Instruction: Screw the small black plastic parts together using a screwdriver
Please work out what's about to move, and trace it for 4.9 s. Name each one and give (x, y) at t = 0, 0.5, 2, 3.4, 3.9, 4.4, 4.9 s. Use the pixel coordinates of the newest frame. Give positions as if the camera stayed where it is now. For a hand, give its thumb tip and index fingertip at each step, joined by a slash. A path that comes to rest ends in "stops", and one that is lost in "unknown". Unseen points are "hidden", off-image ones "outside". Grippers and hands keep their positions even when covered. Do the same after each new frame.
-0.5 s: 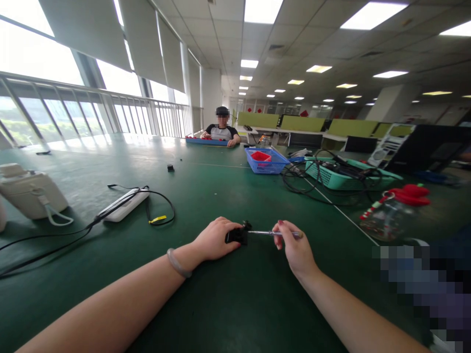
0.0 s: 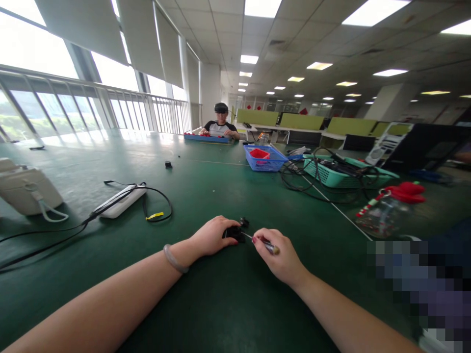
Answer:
small silver screwdriver: (261, 242) (264, 248) (266, 227) stops
black plastic housing: (233, 233) (234, 233) (236, 233) (143, 230) (139, 223) (131, 230) (132, 231)
small black plastic insert: (244, 223) (244, 223) (244, 223) (149, 228) (145, 221) (136, 231) (136, 231)
left hand: (238, 242)/(241, 225) (238, 245)/(241, 224) (239, 232)/(242, 226) (151, 234)/(156, 224) (148, 224)/(150, 215) (135, 216)/(140, 209) (132, 226)/(144, 217)
right hand: (256, 238)/(255, 245) (258, 242)/(256, 252) (263, 226)/(260, 227) (269, 222)/(264, 225) stops

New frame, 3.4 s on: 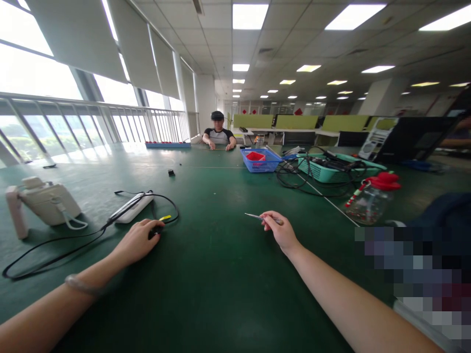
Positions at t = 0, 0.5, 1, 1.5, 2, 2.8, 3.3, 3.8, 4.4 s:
black plastic housing: (154, 231) (150, 225) (144, 231) (145, 232) (134, 233) (145, 232) (142, 230) (150, 226) (241, 225)
small black plastic insert: (160, 228) (155, 222) (149, 231) (149, 231) (149, 231) (151, 229) (147, 227) (158, 225) (192, 225)
left hand: (161, 234)/(164, 226) (158, 226)/(159, 218) (147, 219)/(150, 213) (144, 228)/(153, 220) (135, 235)/(133, 225) (144, 233)/(159, 221) (141, 234)/(151, 219) (152, 230)/(157, 219) (244, 230)/(247, 225)
right hand: (263, 215)/(260, 218) (263, 215)/(260, 218) (263, 216)/(259, 219) (262, 216)/(259, 219) (262, 217)/(258, 220) (262, 217)/(258, 220) (262, 217)/(258, 220) (261, 218)/(257, 220) (256, 227)/(256, 232)

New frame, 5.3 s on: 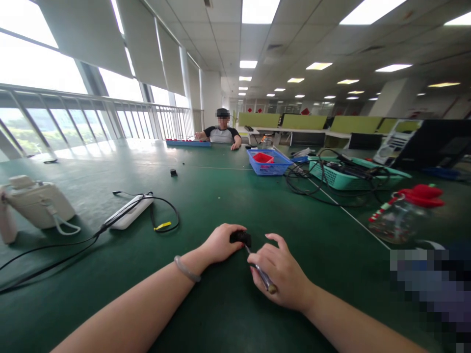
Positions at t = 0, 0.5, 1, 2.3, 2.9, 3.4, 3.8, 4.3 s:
small silver screwdriver: (261, 269) (259, 267) (259, 267) (252, 270) (254, 268) (251, 272) (255, 263) (258, 251)
small black plastic insert: (247, 239) (248, 239) (247, 238) (247, 239) (248, 238) (247, 238) (247, 238) (247, 226)
right hand: (256, 268)/(249, 263) (255, 267)/(252, 268) (256, 267)/(253, 268) (258, 279)/(247, 275) (260, 277)/(248, 270) (254, 277)/(244, 276) (258, 267)/(248, 264) (266, 257)/(252, 253)

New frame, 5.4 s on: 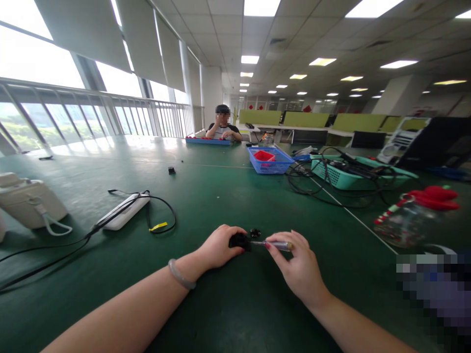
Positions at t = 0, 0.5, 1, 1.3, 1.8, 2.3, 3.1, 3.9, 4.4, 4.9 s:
small silver screwdriver: (271, 244) (273, 248) (265, 268) (265, 261) (268, 253) (273, 248) (279, 236) (282, 241) stops
black plastic housing: (238, 241) (239, 242) (239, 241) (240, 243) (240, 243) (239, 237) (241, 243) (239, 244) (243, 250) (241, 263)
small black plastic insert: (255, 233) (255, 233) (255, 233) (255, 233) (255, 233) (255, 233) (255, 233) (249, 245) (250, 250) (247, 263)
left hand: (243, 251)/(247, 234) (243, 252)/(246, 234) (243, 252)/(246, 234) (244, 254)/(247, 234) (245, 253)/(247, 234) (245, 241)/(248, 226) (242, 236)/(246, 225) (249, 251)/(249, 237) (252, 261)/(254, 247) (247, 272)/(250, 262)
right hand: (269, 244)/(267, 242) (269, 247)/(267, 247) (262, 268)/(255, 267) (260, 261)/(256, 259) (265, 252)/(262, 250) (270, 250)/(266, 247) (277, 235)/(274, 235) (283, 238)/(279, 238) stops

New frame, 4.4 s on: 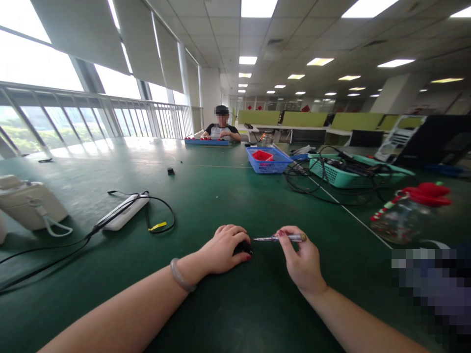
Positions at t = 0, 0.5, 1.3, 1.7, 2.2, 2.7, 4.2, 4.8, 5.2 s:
small silver screwdriver: (280, 238) (278, 240) (277, 241) (276, 241) (285, 230) (291, 242) (267, 261) stops
black plastic housing: (241, 248) (239, 261) (110, 256) (110, 256) (126, 249) (125, 247) (112, 250) (135, 246) (134, 246)
small black plastic insert: (248, 248) (245, 261) (132, 247) (132, 247) (136, 247) (136, 245) (132, 248) (143, 240) (139, 241)
left hand: (249, 258)/(252, 245) (245, 270)/(248, 259) (124, 226)/(128, 221) (117, 236)/(127, 228) (135, 243)/(135, 234) (133, 240)/(130, 236) (118, 254)/(126, 238) (140, 252)/(148, 236) (136, 249)/(144, 235)
right hand: (280, 234)/(276, 235) (278, 234)/(275, 236) (277, 235)/(273, 237) (276, 235)/(273, 236) (279, 242)/(271, 234) (284, 260)/(274, 244) (264, 266)/(257, 261) stops

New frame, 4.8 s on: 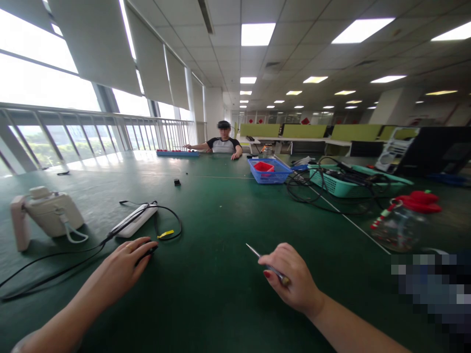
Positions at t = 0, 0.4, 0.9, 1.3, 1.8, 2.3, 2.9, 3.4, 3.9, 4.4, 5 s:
left hand: (151, 257)/(157, 243) (147, 255)/(153, 242) stops

